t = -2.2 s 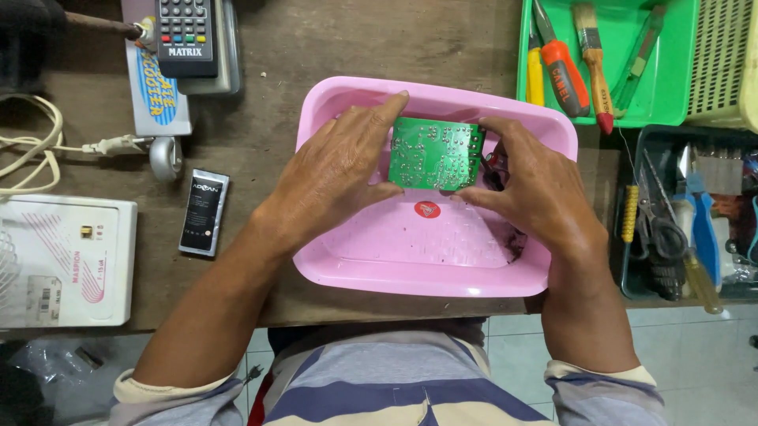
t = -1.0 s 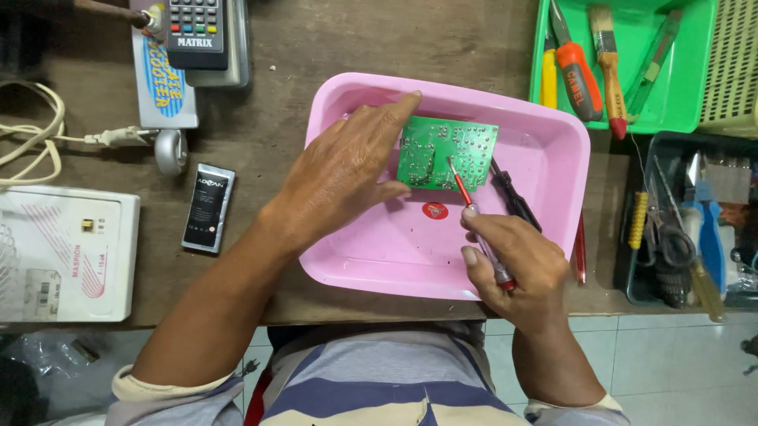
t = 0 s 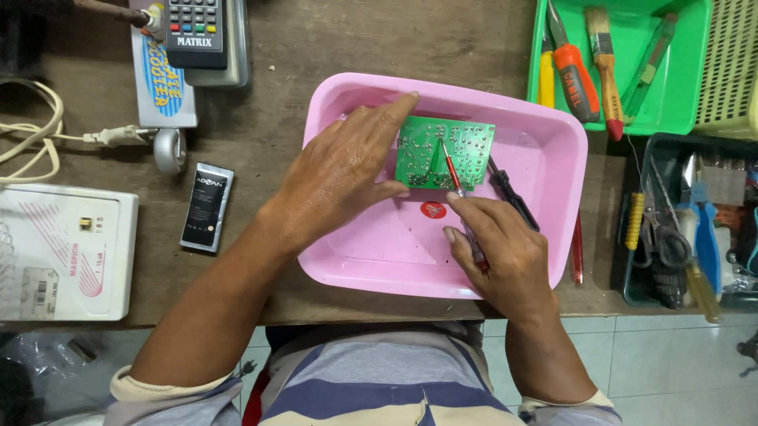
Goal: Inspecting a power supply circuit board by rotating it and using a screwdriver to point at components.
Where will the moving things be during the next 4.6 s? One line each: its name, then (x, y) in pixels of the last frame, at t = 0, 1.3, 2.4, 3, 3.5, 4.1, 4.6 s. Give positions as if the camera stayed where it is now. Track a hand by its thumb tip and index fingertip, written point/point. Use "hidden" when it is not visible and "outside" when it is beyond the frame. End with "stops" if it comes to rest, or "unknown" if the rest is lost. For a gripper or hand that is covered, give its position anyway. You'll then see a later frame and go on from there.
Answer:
red and clear tester screwdriver: (464, 207) (479, 211) (491, 207) (503, 201) (506, 198) (507, 210) (507, 220)
right hand: (451, 225)/(453, 197) (468, 221)/(469, 199) (480, 216)/(482, 193) (494, 211)/(497, 188) (493, 209)/(499, 184) (498, 214)/(500, 197) (501, 219)/(498, 204)

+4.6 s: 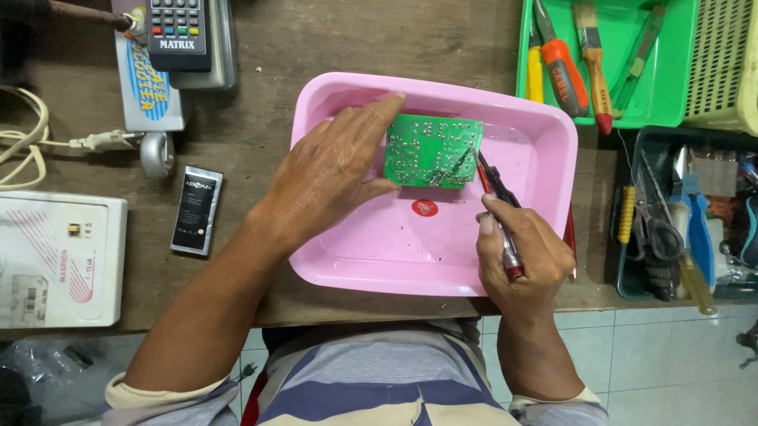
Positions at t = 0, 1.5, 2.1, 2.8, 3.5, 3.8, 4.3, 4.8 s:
green and yellow circuit board: (432, 151) (432, 151) (433, 151) (432, 151) (432, 154) (435, 152) (423, 176) (418, 189)
red and clear tester screwdriver: (496, 217) (471, 215) (475, 216) (476, 221) (544, 197) (517, 190) (508, 198) (500, 204)
left hand: (392, 194)/(398, 100) (392, 194)/(397, 99) (394, 194)/(397, 100) (392, 196)/(397, 100) (394, 190)/(401, 108) (380, 181)/(398, 128) (411, 210)/(393, 180) (392, 173)/(382, 172)
right hand: (491, 216)/(487, 200) (460, 223)/(460, 203) (466, 222)/(465, 204) (471, 226)/(466, 211) (537, 220)/(537, 181) (492, 161)/(500, 130) (476, 183)/(472, 177) (471, 222)/(464, 216)

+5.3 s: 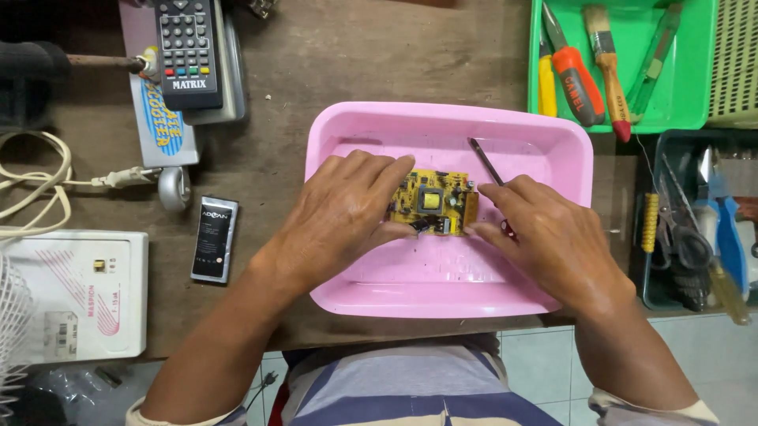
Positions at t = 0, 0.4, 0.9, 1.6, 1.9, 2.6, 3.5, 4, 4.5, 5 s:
left hand: (410, 232)/(412, 161) (410, 236)/(403, 136) (414, 241)/(407, 135) (387, 205)/(372, 215) (376, 200)/(370, 220) (387, 197)/(384, 203) (385, 188)/(393, 190) (370, 208)/(399, 153) (373, 216)/(395, 161) (413, 253)/(392, 251)

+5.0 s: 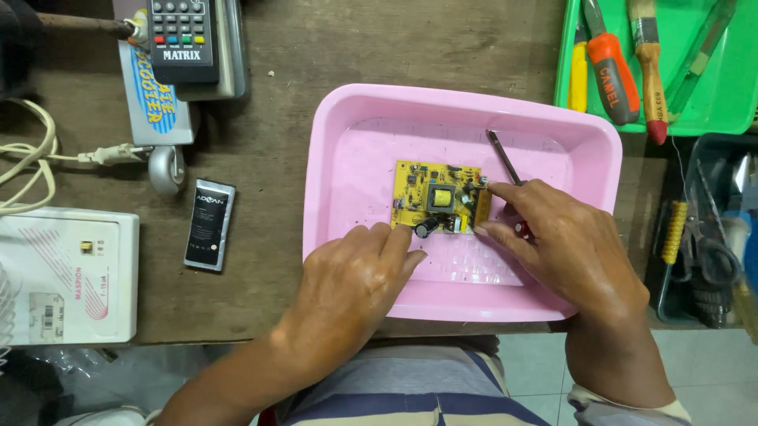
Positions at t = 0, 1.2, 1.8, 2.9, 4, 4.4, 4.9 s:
red and clear tester screwdriver: (523, 228) (523, 228) (511, 255) hidden (523, 225) stops
left hand: (421, 254)/(398, 250) (394, 224)/(391, 233) (374, 261)/(396, 242) (372, 258)/(392, 228) (372, 251)/(380, 273) (434, 239)/(411, 181) (438, 230)/(425, 176)
right hand: (486, 230)/(490, 185) (487, 232)/(490, 185) (475, 239)/(470, 208) (483, 254)/(440, 226) (488, 243)/(492, 170) (484, 239)/(491, 180) (484, 236)/(491, 181)

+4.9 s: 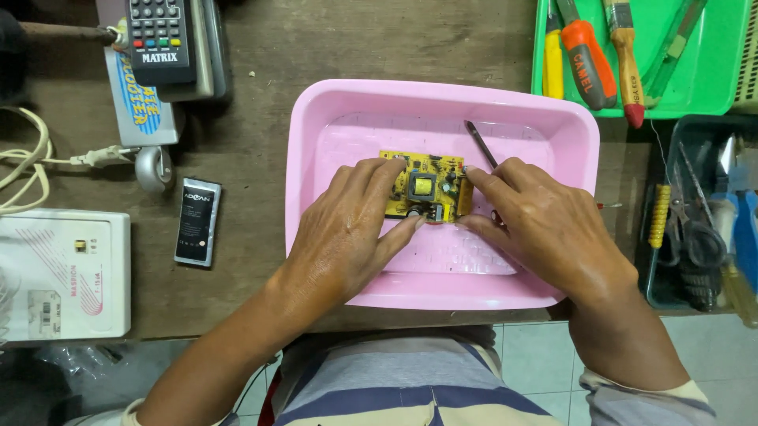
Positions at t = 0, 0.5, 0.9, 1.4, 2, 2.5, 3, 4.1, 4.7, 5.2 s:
left hand: (418, 218)/(402, 166) (414, 218)/(397, 159) (397, 213)/(395, 159) (386, 211)/(397, 165) (383, 207)/(398, 178) (386, 206)/(393, 195) (387, 205)/(392, 195) (398, 199)/(370, 130) (415, 199)/(395, 144) (413, 197)/(393, 141)
right hand: (468, 225)/(472, 170) (468, 224)/(472, 171) (469, 224)/(471, 170) (468, 224)/(471, 169) (467, 223)/(475, 177) (464, 222)/(480, 184) (466, 224)/(476, 178) (461, 210)/(474, 173) (459, 210)/(481, 162) (458, 211)/(474, 166)

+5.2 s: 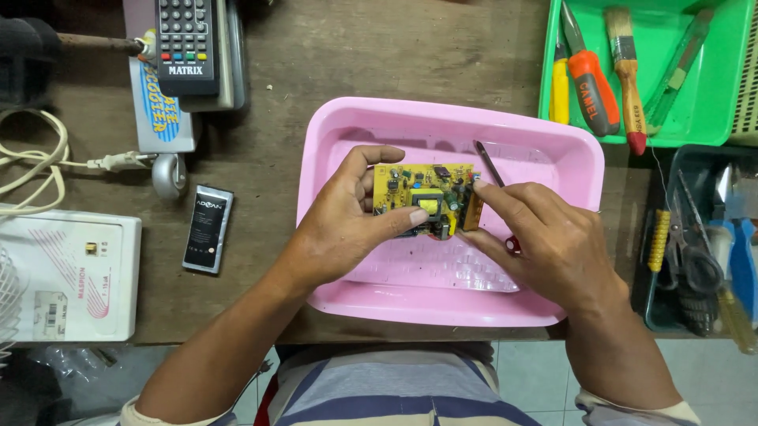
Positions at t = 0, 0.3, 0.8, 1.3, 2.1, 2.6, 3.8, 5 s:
red and clear tester screwdriver: (515, 244) (515, 244) (517, 240) (535, 241) (582, 223) (529, 248) (520, 244) (522, 249)
left hand: (423, 216)/(404, 160) (418, 209)/(403, 162) (417, 211)/(405, 163) (415, 206)/(405, 170) (416, 212)/(410, 175) stops
right hand: (464, 230)/(482, 187) (457, 239)/(479, 188) (457, 248)/(482, 183) (491, 238)/(510, 189) (585, 249)/(602, 214) (509, 250)/(538, 238) (501, 250)/(523, 233) (498, 252)/(526, 237)

